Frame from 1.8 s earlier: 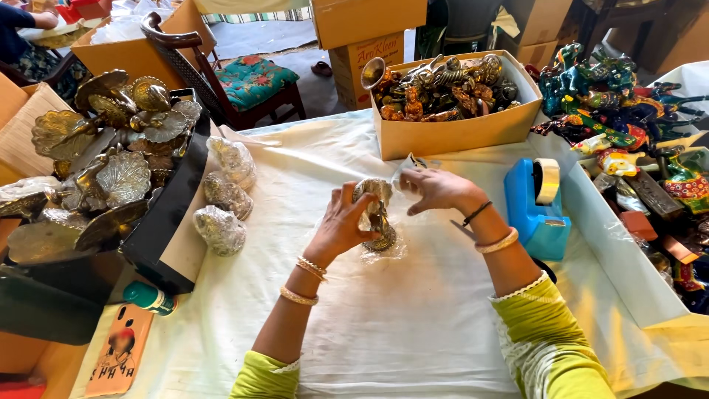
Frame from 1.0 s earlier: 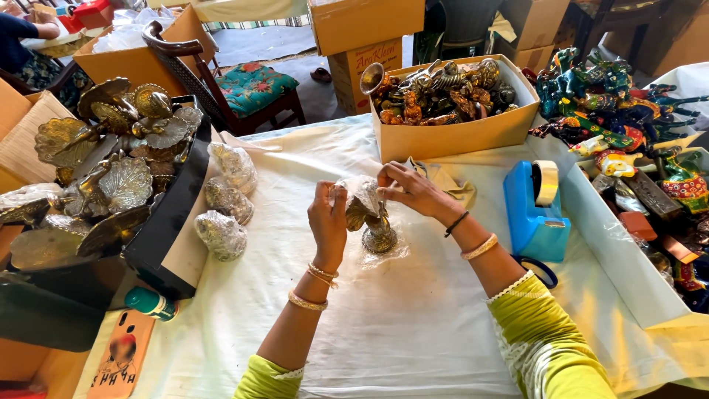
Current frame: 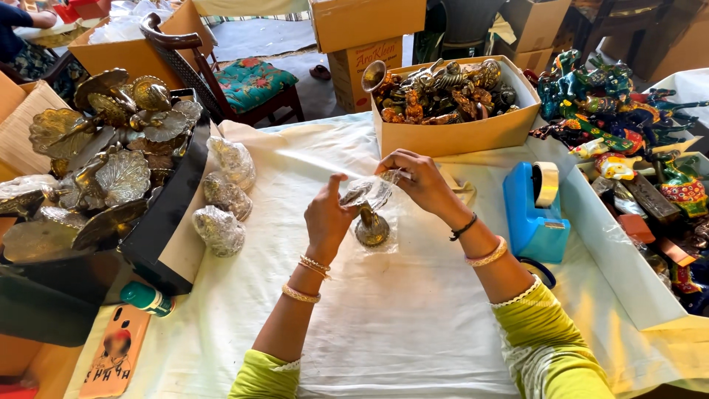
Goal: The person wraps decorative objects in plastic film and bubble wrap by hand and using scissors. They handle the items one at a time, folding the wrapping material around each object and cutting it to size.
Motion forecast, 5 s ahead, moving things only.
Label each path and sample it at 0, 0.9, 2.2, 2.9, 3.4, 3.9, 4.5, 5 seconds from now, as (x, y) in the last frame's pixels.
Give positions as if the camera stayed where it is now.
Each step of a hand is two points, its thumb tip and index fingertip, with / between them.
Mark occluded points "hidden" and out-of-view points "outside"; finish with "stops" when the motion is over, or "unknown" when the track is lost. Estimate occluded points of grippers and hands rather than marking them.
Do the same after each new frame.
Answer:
brass peacock figurine: (369, 216) (369, 216) (378, 220) (378, 216) (379, 218) (375, 218) (379, 218) (382, 211)
clear plastic wrap sheet: (373, 203) (376, 215) (381, 221) (380, 221) (381, 222) (379, 223) (381, 224) (386, 218)
left hand: (359, 204)/(345, 177) (352, 216)/(354, 209) (378, 224)/(371, 213) (374, 217)/(377, 195) (376, 219)/(381, 201) (373, 221)/(370, 210) (372, 206)/(369, 195) (384, 214)/(381, 203)
right hand: (390, 178)/(381, 171) (391, 227)/(388, 218) (395, 217)/(385, 203) (391, 219)/(378, 199) (385, 202)/(381, 195) (375, 215)/(379, 201) (376, 216)/(376, 195) (387, 226)/(395, 200)

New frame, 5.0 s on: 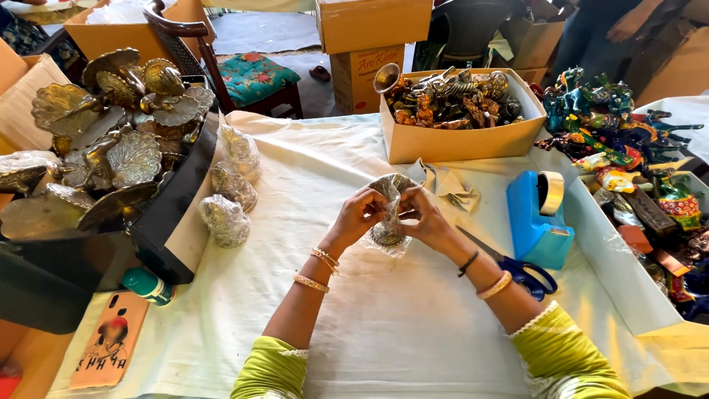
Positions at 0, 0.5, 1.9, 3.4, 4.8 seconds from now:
brass peacock figurine: (389, 211) (395, 208) (392, 211) (402, 203) (392, 227)
clear plastic wrap sheet: (390, 218) (395, 216) (392, 218) (417, 212) (387, 228)
left hand: (388, 214)/(386, 203) (389, 217)/(387, 203) (375, 221)/(384, 199) (393, 233)/(378, 201) (344, 187)/(343, 190)
right hand: (391, 227)/(399, 201) (406, 226)/(412, 223) (407, 235)/(412, 226) (417, 222)/(414, 201) (413, 237)/(399, 219)

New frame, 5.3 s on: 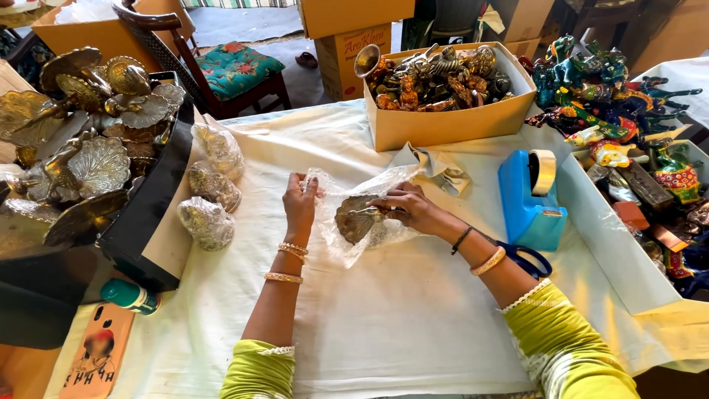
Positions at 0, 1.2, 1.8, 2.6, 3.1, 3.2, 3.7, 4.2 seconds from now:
brass peacock figurine: (363, 217) (366, 221) (366, 219) (377, 221) (377, 221) (377, 221) (377, 227) (370, 227)
clear plastic wrap sheet: (363, 216) (373, 229) (366, 220) (373, 218) (375, 220) (377, 220) (377, 235) (375, 244)
left hand: (316, 177)/(312, 179) (344, 185)/(345, 183) (359, 195)/(353, 194) (373, 208)/(362, 203) (372, 210)/(368, 193) (374, 213)/(371, 201) (334, 191)/(339, 191) (328, 220)/(345, 196)
right hand: (385, 219)/(369, 206) (391, 195)/(387, 182) (391, 236)/(394, 230) (376, 205)/(381, 197) (378, 195)/(384, 190) (389, 183)/(391, 185) (393, 215)/(405, 213) (399, 234)/(380, 213)

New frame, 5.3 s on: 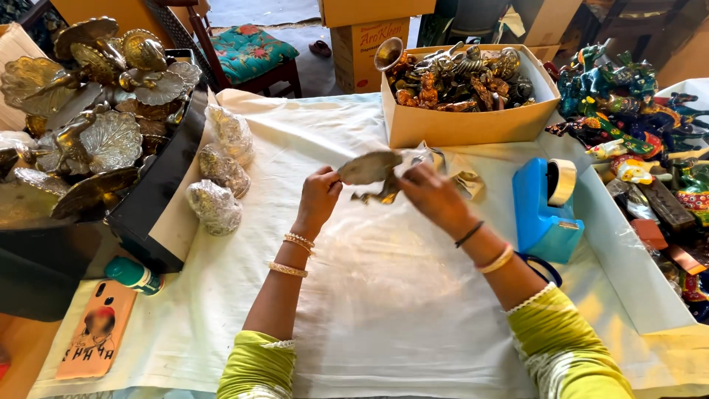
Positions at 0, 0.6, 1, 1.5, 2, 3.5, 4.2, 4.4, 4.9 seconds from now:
brass peacock figurine: (376, 175) (380, 198) (371, 209) (368, 218) (368, 210) (379, 203) stops
clear plastic wrap sheet: (366, 235) (368, 247) (371, 230) (376, 232) (373, 238) (376, 226) stops
left hand: (341, 183)/(349, 182) (351, 207)/(348, 206) (343, 191)/(340, 189) (344, 189)/(340, 181) (348, 182)/(342, 181) (372, 231)/(380, 205) (368, 227)/(374, 208) (368, 229)/(373, 209) (361, 229)/(371, 211)
right hand: (406, 184)/(392, 177) (399, 199)/(386, 193) (398, 209)/(377, 204) (390, 226)/(392, 212) (387, 207)/(378, 200) (401, 208)/(391, 193) (400, 247)/(412, 230) (409, 261)/(407, 242) (410, 257)/(410, 242)

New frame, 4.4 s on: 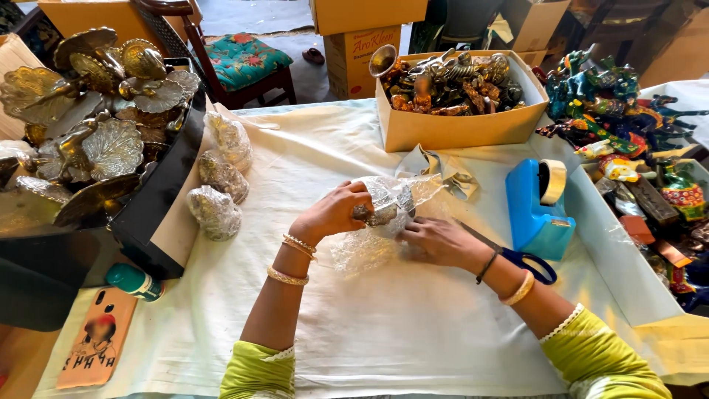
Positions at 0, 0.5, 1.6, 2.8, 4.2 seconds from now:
clear plastic wrap sheet: (379, 222) (378, 225) (361, 221) (375, 199) (375, 219)
left hand: (366, 229)/(371, 210) (360, 229)/(369, 212) (361, 228)/(368, 211) (363, 217)/(361, 210) (352, 198)/(359, 196)
right hand: (407, 260)/(405, 241) (408, 256)/(408, 241) (396, 216)/(397, 210) (389, 202)/(388, 196) (410, 241)/(406, 241)

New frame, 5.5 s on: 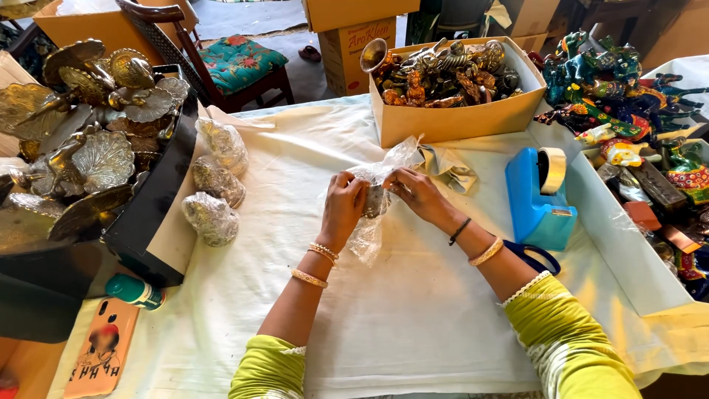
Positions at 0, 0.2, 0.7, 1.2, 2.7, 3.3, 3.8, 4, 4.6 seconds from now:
brass peacock figurine: (371, 198) (373, 200) (373, 202) (372, 202) (372, 197) (367, 195) (357, 198) stops
clear plastic wrap sheet: (374, 199) (374, 202) (374, 208) (370, 214) (373, 205) (376, 195) (374, 188) (372, 188) (372, 179)
left hand: (366, 189)/(366, 182) (363, 195)/(365, 189) (371, 208)/(377, 198) (372, 209)/(376, 199) (380, 218)/(378, 192) (352, 205)/(364, 185) (349, 206)/(354, 193) (350, 208)/(355, 197) (344, 202)/(351, 193)
right hand: (390, 188)/(388, 183) (391, 188)/(388, 183) (386, 191)/(384, 186) (376, 188)/(374, 179) (377, 171)/(378, 170) (392, 212)/(372, 183) (364, 219)/(364, 196) (362, 214)/(363, 202) (358, 196)/(366, 191)

